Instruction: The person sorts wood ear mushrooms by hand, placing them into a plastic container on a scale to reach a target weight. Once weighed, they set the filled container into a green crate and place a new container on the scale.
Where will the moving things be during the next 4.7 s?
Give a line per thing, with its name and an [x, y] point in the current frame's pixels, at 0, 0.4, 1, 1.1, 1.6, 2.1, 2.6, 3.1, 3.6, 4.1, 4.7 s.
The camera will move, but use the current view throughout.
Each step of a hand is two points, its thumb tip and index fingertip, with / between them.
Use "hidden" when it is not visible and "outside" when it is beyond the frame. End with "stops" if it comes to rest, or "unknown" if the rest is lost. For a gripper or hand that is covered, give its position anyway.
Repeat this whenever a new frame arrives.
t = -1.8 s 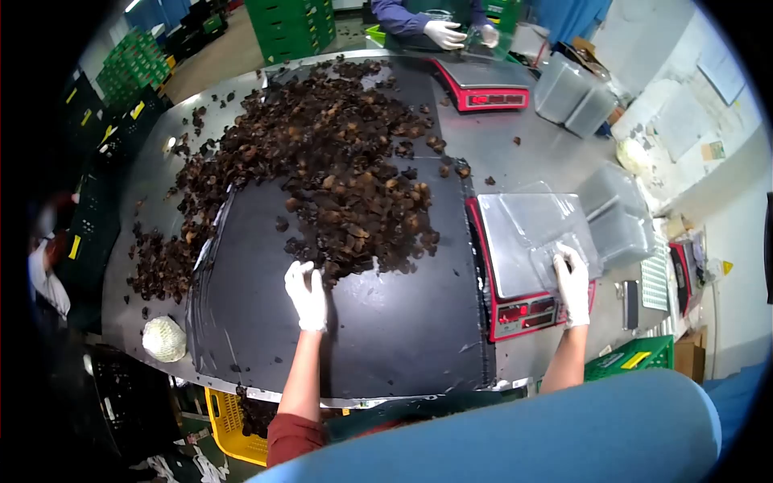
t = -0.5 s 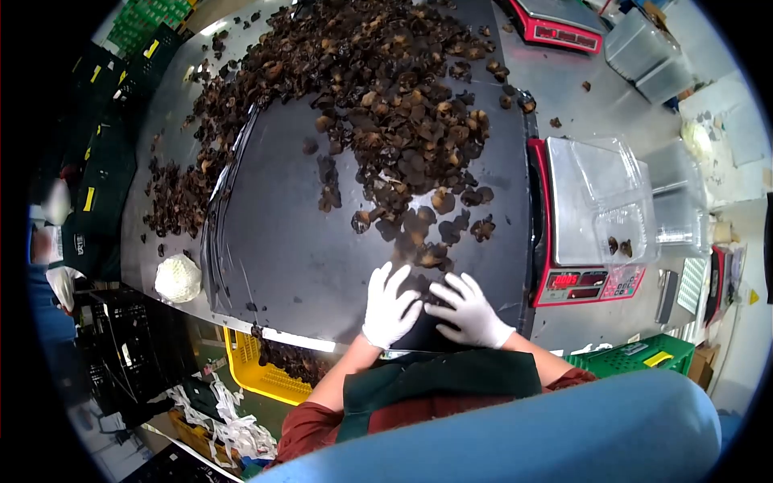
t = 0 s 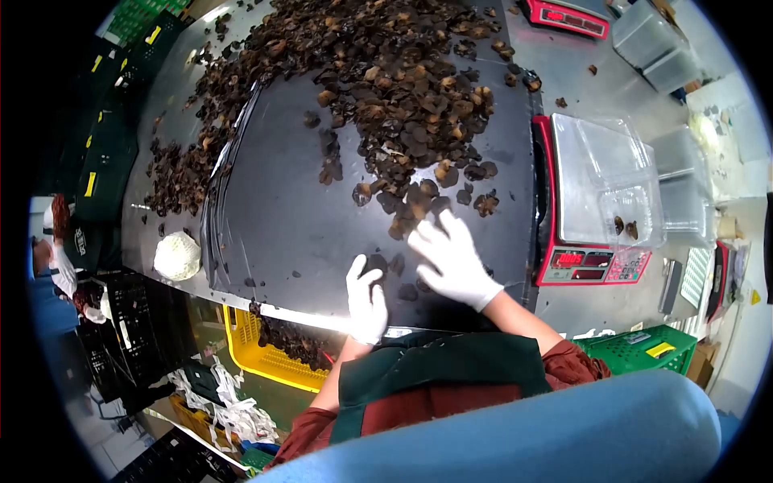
handful of wood ear mushrooms: hidden [404, 275] [404, 275] [404, 275] [404, 275] [404, 275] [404, 275] [404, 275] [396, 269] [407, 248] [653, 223]
left hand: [374, 286]/[378, 271] [360, 291]/[348, 267] [392, 292]/[380, 267] [390, 295]/[378, 270] [389, 299]/[378, 276] [384, 295]/[373, 274] [398, 233]/[395, 212] [350, 236]/[360, 230] [244, 293]/[245, 283] [396, 253]/[398, 230] [410, 261]/[404, 240]
right hand: [424, 268]/[415, 239] [474, 275]/[468, 266] [410, 241]/[409, 229] [413, 232]/[415, 229] [413, 240]/[416, 229] [406, 237]/[406, 208] [455, 224]/[452, 198] [448, 225]/[444, 216] [418, 255]/[421, 219] [412, 248]/[415, 235] [649, 215]/[652, 211]

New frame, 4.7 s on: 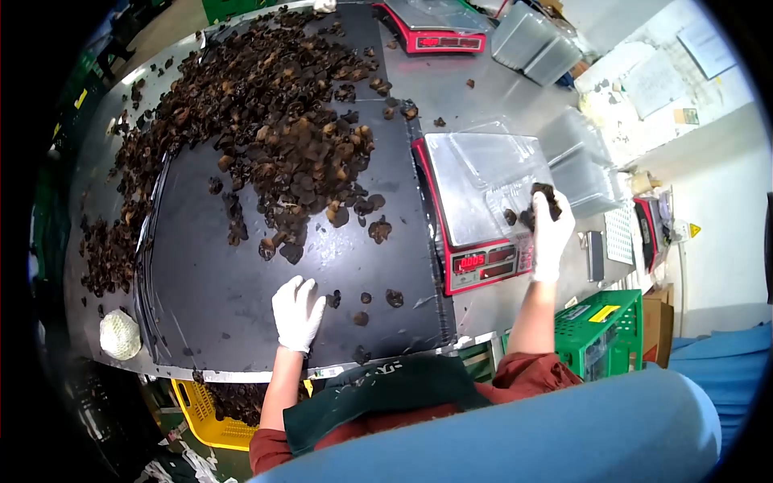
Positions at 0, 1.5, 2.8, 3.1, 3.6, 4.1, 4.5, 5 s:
handful of wood ear mushrooms: [542, 203] [516, 208] [516, 208] [516, 208] [516, 208] [516, 208] [516, 208] hidden
handful of wood ear mushrooms: hidden [354, 336] [304, 302] [249, 320] [281, 317] [338, 294] [346, 306] [534, 200]
left hand: [321, 301]/[310, 283] [356, 337]/[359, 329] [306, 298]/[302, 287] [240, 311]/[238, 300] [278, 311]/[271, 299] [346, 300]/[333, 281] [355, 310]/[333, 274] [295, 297]/[279, 275]
right hand: [534, 196]/[538, 192] [388, 295]/[385, 288] [359, 293]/[363, 300] [307, 343]/[310, 337] [310, 299]/[298, 301] [345, 272]/[325, 271] [337, 290]/[328, 275] [526, 197]/[535, 181]

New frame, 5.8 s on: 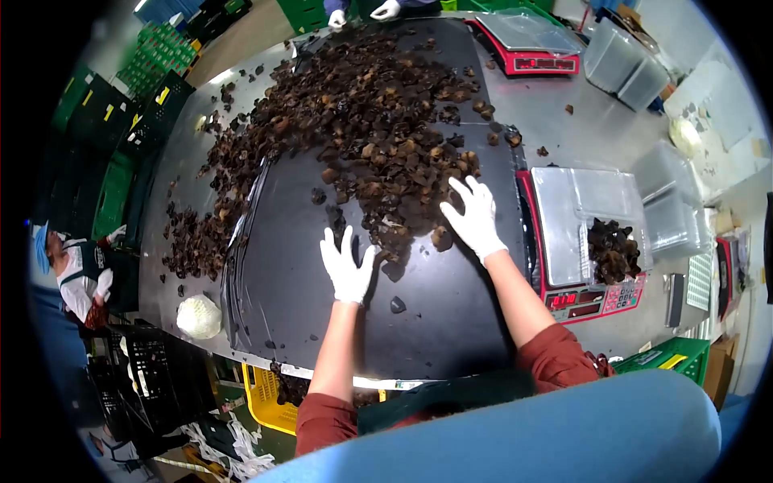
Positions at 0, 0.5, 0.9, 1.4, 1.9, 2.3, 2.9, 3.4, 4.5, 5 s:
handful of wood ear mushrooms: hidden [426, 289] [428, 308] [431, 332] [431, 332] [431, 332] [417, 334] [471, 313] [474, 313] hidden
handful of wood ear mushrooms: hidden hidden hidden hidden hidden hidden hidden [398, 328] [410, 311] [419, 332]
left hand: [370, 250]/[348, 229] [409, 316]/[405, 296] [415, 308]/[413, 296] [390, 300]/[394, 295] [417, 318]/[413, 299] [358, 320]/[354, 315] [274, 360]/[264, 355] [399, 333]/[396, 323] [415, 311]/[412, 303] [423, 317]/[422, 314]
right hand: [444, 208]/[454, 181] [446, 305]/[440, 288] [422, 303]/[414, 270] [488, 280]/[485, 264] [468, 306]/[462, 296] [459, 299]/[457, 290] [435, 352]/[420, 330] [481, 292]/[462, 305] [477, 297]/[470, 304] [441, 339]/[446, 318]

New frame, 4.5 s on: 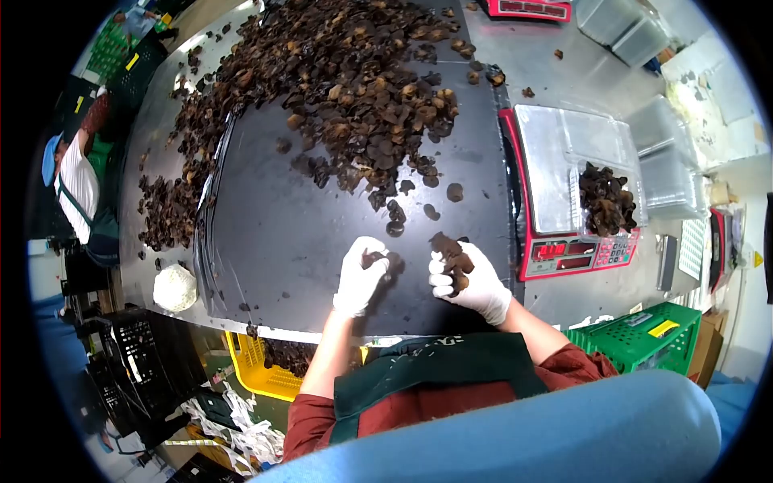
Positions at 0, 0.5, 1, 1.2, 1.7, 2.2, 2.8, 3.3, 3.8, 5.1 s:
handful of wood ear mushrooms: [382, 261] [393, 284] [370, 277] [361, 274] [340, 267] [367, 297] [417, 286] [502, 261] [611, 200] hidden
left hand: [387, 260]/[384, 252] [396, 267]/[396, 264] [413, 225]/[399, 203] [406, 228]/[396, 220] [353, 271]/[349, 265] [373, 302]/[365, 284] [413, 280]/[407, 265] [450, 294]/[431, 251] [371, 292]/[375, 285] [447, 240]/[439, 211]
right hand: [455, 244]/[446, 252] [416, 291]/[420, 268] [437, 228]/[436, 217] [426, 221]/[429, 212] [451, 198]/[448, 189] [387, 251]/[384, 245] [419, 283]/[407, 273] [511, 245]/[500, 239] [602, 218]/[615, 178] [611, 213]/[612, 189]

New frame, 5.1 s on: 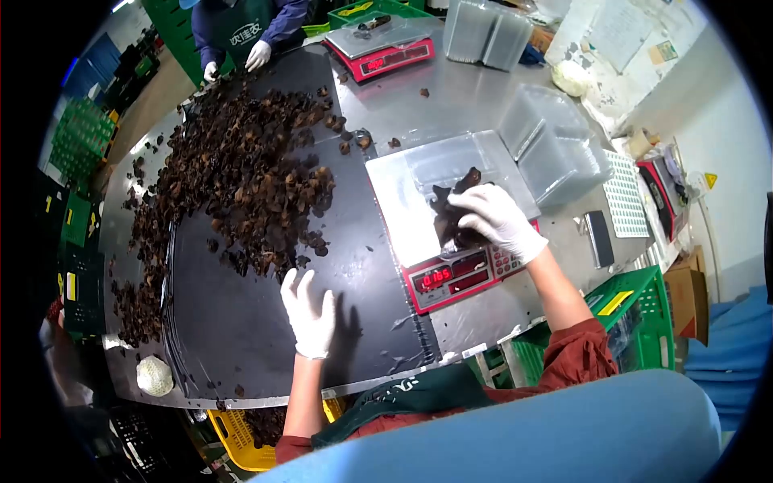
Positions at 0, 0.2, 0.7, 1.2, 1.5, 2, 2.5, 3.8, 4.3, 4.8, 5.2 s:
clear plastic clamshell container: [460, 193] [460, 193] [460, 193] [460, 193] [460, 193] [462, 193] [473, 206] [478, 197] [474, 211] [465, 231] [451, 301]
left hand: [327, 295]/[310, 273] [347, 287]/[331, 264] [362, 293]/[393, 289] [331, 301]/[345, 301] [305, 291]/[319, 286] [317, 288]/[333, 278] [385, 277]/[388, 269] [418, 229]/[422, 210] [421, 250]/[423, 243] [422, 269]/[418, 254] [412, 293]/[412, 260]
right hand: [463, 222]/[455, 200] [516, 167]/[501, 162] [377, 324]/[373, 301] [489, 193]/[488, 174] [502, 167]/[490, 155] [493, 147]/[493, 139] [550, 177]/[526, 169] [537, 154]/[515, 149] [523, 217]/[520, 201] [509, 251]/[507, 243] [500, 275]/[501, 274]

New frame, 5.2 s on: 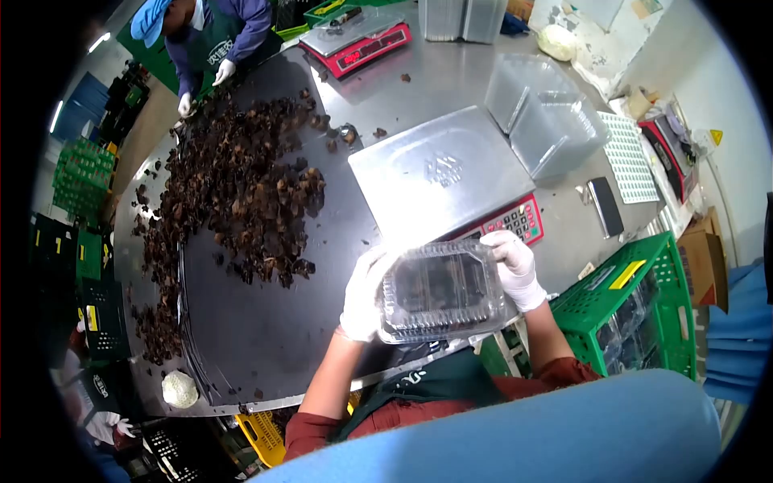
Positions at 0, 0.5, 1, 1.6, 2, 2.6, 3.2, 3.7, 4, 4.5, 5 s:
clear plastic clamshell container: [440, 290] [527, 311] [668, 355] [667, 356] hidden hidden hidden hidden hidden hidden hidden
clear plastic clamshell container: hidden hidden hidden hidden [546, 111] [456, 167] [448, 170] stops
left hand: [401, 284]/[395, 252] [482, 358]/[490, 335] [472, 333]/[481, 309] [433, 334]/[432, 314] [394, 344]/[387, 324] [323, 320]/[317, 311] [273, 286]/[267, 283] [248, 395]/[241, 393] [234, 418]/[216, 419] [249, 428]/[234, 429] [257, 432]/[244, 430]
right hand: [494, 256]/[493, 256] [574, 331]/[579, 284] [677, 372]/[672, 372] [654, 222]/[664, 212] [572, 147]/[574, 141] [474, 228]/[473, 220] [310, 300]/[303, 286] [261, 283]/[261, 278] [251, 350]/[240, 335] [259, 340]/[248, 325] [274, 428]/[262, 421]

